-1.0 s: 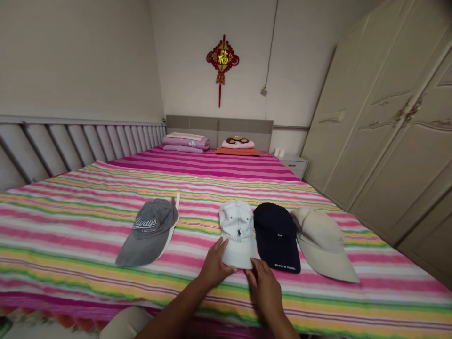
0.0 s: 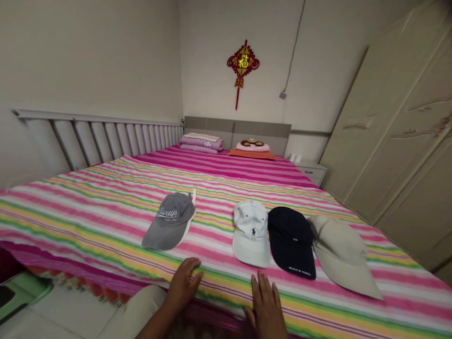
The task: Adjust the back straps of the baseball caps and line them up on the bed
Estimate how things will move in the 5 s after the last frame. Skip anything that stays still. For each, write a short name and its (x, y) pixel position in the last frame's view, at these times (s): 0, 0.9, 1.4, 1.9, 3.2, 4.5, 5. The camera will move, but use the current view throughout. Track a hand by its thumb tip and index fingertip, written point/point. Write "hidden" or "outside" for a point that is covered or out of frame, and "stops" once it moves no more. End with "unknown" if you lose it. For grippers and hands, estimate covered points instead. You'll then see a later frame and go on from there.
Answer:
gray Always baseball cap: (170, 219) (172, 213) (191, 253) (227, 303) (233, 318) outside outside
left hand: (201, 273)/(200, 264) (161, 232)/(158, 232) (198, 286)/(199, 269) unknown
right hand: (247, 300)/(251, 277) (247, 303)/(251, 278) (243, 288)/(226, 279) (257, 311)/(249, 275) (276, 305)/(272, 285) (308, 302)/(289, 301) (294, 308)/(285, 319)

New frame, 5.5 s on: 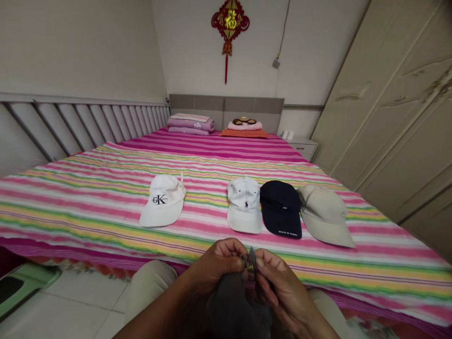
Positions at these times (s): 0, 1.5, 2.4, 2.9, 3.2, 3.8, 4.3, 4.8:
gray Always baseball cap: (237, 303) (236, 303) (234, 302) (233, 304) (234, 298) (235, 296) (237, 292) (239, 296)
left hand: (246, 264)/(245, 259) (240, 257)/(239, 254) (241, 259)/(240, 255) (238, 266)/(235, 259) (237, 252)/(236, 258) (233, 253)/(227, 256) (239, 248)/(241, 243) (243, 257)/(246, 259)
right hand: (255, 254)/(255, 267) (246, 256)/(250, 268) (247, 262)/(248, 259) (246, 259)/(250, 255) (241, 263)/(244, 252) (241, 266)/(241, 262) (244, 244)/(249, 246) (244, 243)/(249, 249)

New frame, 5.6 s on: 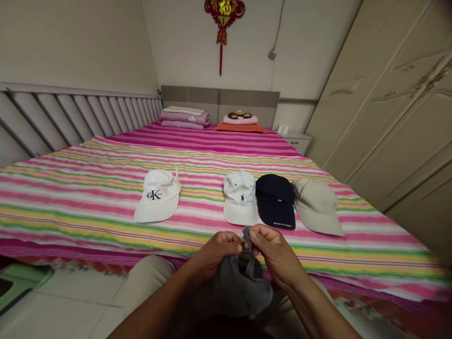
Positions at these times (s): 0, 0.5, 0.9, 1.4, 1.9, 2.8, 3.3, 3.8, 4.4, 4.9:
gray Always baseball cap: (240, 285) (243, 287) (241, 293) (239, 294) (238, 293) (238, 293) (235, 292) (235, 296) stops
left hand: (244, 249)/(244, 250) (246, 249)/(240, 249) (242, 250)/(238, 246) (243, 251)/(237, 248) (243, 252)/(238, 251) (244, 253)/(240, 255) (238, 252)/(234, 251) (240, 257)/(237, 257) (236, 252)/(233, 250) (234, 251)/(231, 246)
right hand: (249, 230)/(247, 241) (247, 232)/(251, 238) (246, 239)/(250, 241) (244, 245)/(247, 245) (247, 250)/(246, 250) (243, 250)/(245, 242) (244, 250)/(248, 249) (242, 253)/(245, 255) (236, 264)/(227, 241) (237, 254)/(230, 244)

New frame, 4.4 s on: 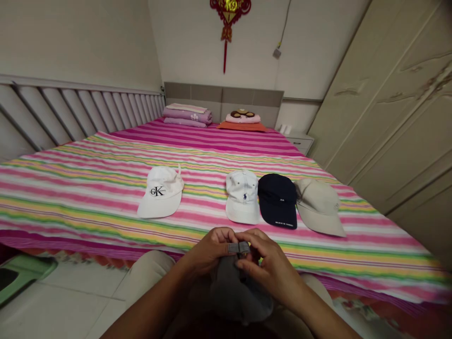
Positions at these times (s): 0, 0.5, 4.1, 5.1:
gray Always baseball cap: (239, 290) (238, 292) (219, 254) (209, 248)
right hand: (240, 260)/(231, 238) (240, 250)/(234, 240) (244, 225)/(239, 225) (233, 238)/(229, 233)

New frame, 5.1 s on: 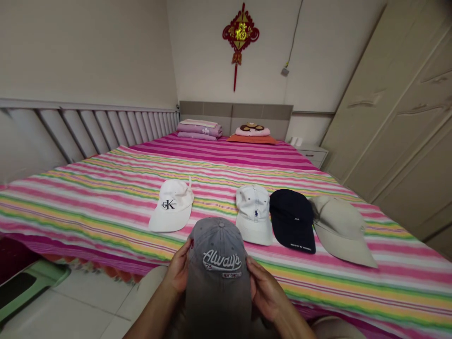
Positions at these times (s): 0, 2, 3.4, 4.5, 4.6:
gray Always baseball cap: (219, 269) hidden (218, 206) (222, 208) (222, 207)
right hand: (245, 260)/(241, 254) (249, 247)/(247, 257) (221, 255)/(222, 239) stops

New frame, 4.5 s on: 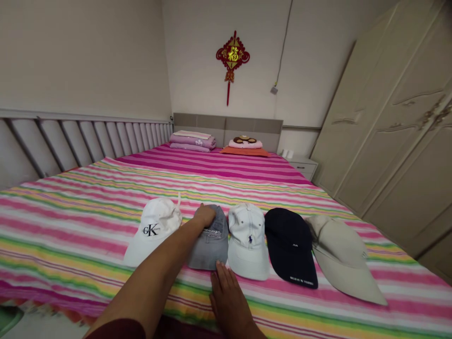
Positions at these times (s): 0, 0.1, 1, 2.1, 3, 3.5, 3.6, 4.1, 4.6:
white CK baseball cap: (154, 229) (154, 229) (154, 229) (153, 233) (152, 261) outside outside outside outside
left hand: (218, 218)/(215, 216) (218, 219)/(216, 216) (218, 206)/(221, 205) (146, 245)/(141, 235) (159, 311)/(154, 299) outside/(190, 335) outside/(189, 332) (206, 305)/(212, 307) (212, 333)/(221, 311)
right hand: (210, 294)/(211, 274) (210, 294)/(211, 273) (212, 294)/(212, 274) (219, 301)/(212, 287) (206, 301)/(201, 286) (247, 335)/(234, 313) (259, 338)/(246, 318) outside/(293, 329) outside/(288, 335)

